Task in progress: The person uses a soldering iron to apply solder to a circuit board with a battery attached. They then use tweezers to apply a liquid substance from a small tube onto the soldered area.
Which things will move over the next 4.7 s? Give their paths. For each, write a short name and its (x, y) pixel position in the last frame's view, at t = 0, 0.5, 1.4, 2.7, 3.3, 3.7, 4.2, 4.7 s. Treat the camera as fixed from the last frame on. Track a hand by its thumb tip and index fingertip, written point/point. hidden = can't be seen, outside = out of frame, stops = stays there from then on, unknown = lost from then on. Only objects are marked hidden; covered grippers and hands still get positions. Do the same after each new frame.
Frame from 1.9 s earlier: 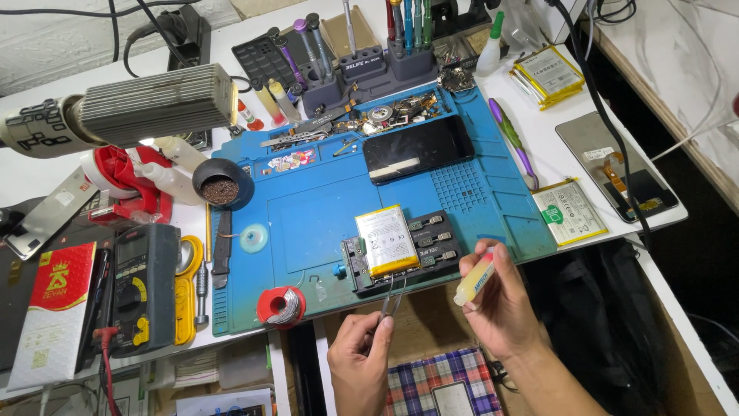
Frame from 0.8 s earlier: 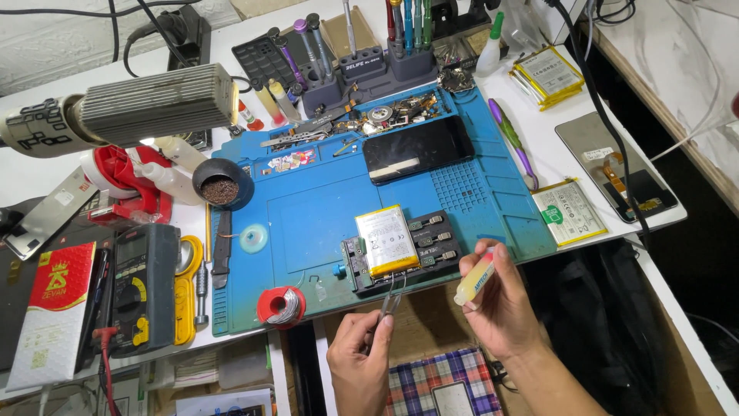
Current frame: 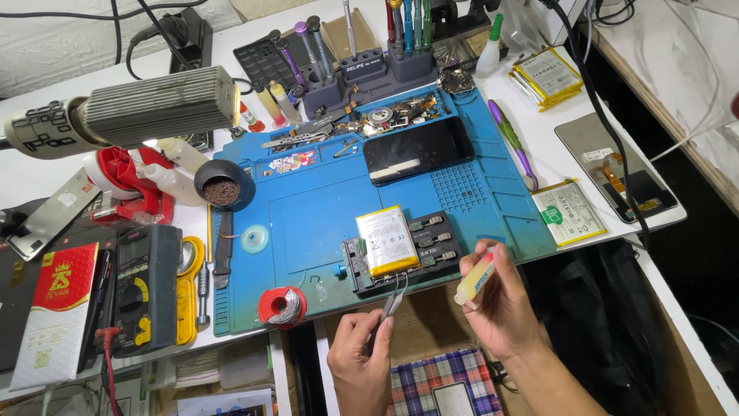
metal tweezers: (381, 320) (377, 324) (364, 315) (361, 377) (322, 367) (337, 351) (346, 339) (355, 335)
small yellowish flux tube: (476, 278) (476, 278) (477, 269) (485, 262) stops
left hand: (389, 321)/(389, 311) (392, 327)/(387, 314) (371, 343)/(373, 327) (382, 362)/(363, 327) (355, 335)/(360, 319) (362, 329)/(366, 312) (371, 319)/(377, 307) (380, 313)/(385, 298)
right hand: (497, 249)/(481, 253) (497, 249)/(481, 253) (504, 248)/(491, 257) (503, 245)/(492, 253) (504, 243)/(490, 258) (504, 242)/(486, 268) (502, 243)/(489, 272) (500, 241)/(485, 274)

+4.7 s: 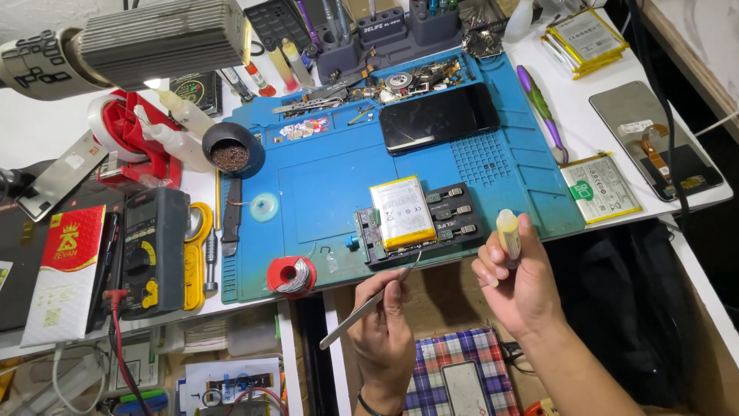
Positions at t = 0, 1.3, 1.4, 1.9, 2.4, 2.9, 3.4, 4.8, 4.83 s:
metal tweezers: (365, 310) (367, 307) (367, 309) (368, 310) (370, 309) (369, 309) (370, 308) (340, 296) (343, 298)
left hand: (392, 288)/(398, 273) (392, 284)/(400, 268) (392, 285)/(399, 270) (393, 285)/(398, 270) (394, 283)/(399, 268) (393, 283)/(400, 268) (395, 284)/(400, 269) (365, 279)/(377, 270) (369, 279)/(381, 270)

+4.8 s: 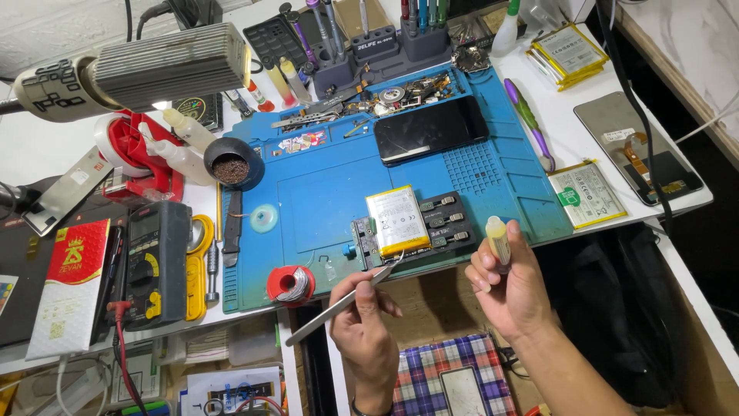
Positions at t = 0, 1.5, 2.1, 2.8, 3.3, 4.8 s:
metal tweezers: (341, 304) (374, 317) (363, 331) (349, 300) stops
left hand: (366, 285)/(377, 276) (395, 290)/(399, 277) (386, 308)/(387, 291) (371, 282)/(383, 278) stops

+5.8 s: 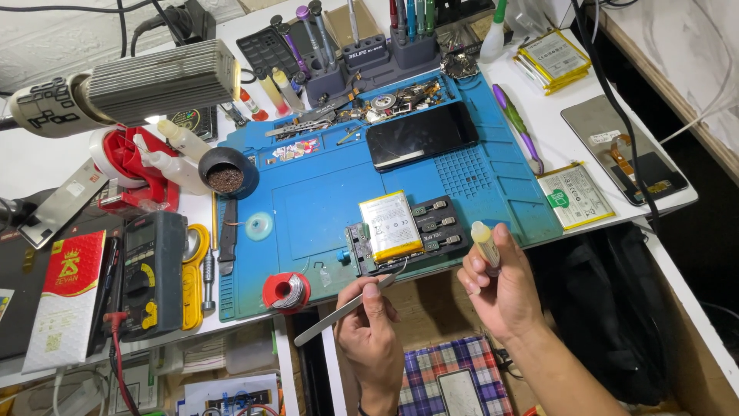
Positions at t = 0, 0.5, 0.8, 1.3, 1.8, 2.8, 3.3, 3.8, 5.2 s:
metal tweezers: (346, 309) (355, 310) (352, 309) (351, 309) (352, 308) (339, 299) (373, 339) (379, 345) (261, 215)
small yellowish flux tube: (485, 245) (485, 245) (486, 245) (485, 244) (484, 245) (484, 246) (482, 249) (464, 267) (298, 226)
left hand: (370, 287)/(381, 281) (377, 288)/(389, 279) (375, 288)/(387, 279) (374, 289)/(385, 279) (376, 288)/(386, 279) (351, 289)/(363, 285) (395, 318)/(392, 300) (400, 362)/(424, 320) (309, 238)/(306, 222)
right hand: (499, 229)/(492, 256) (500, 229)/(491, 252) (498, 228)/(491, 255) (499, 228)/(491, 253) (498, 229)/(492, 255) (498, 231)/(492, 255) (496, 234)/(489, 255) (478, 247)/(467, 264) (461, 269)/(438, 297)

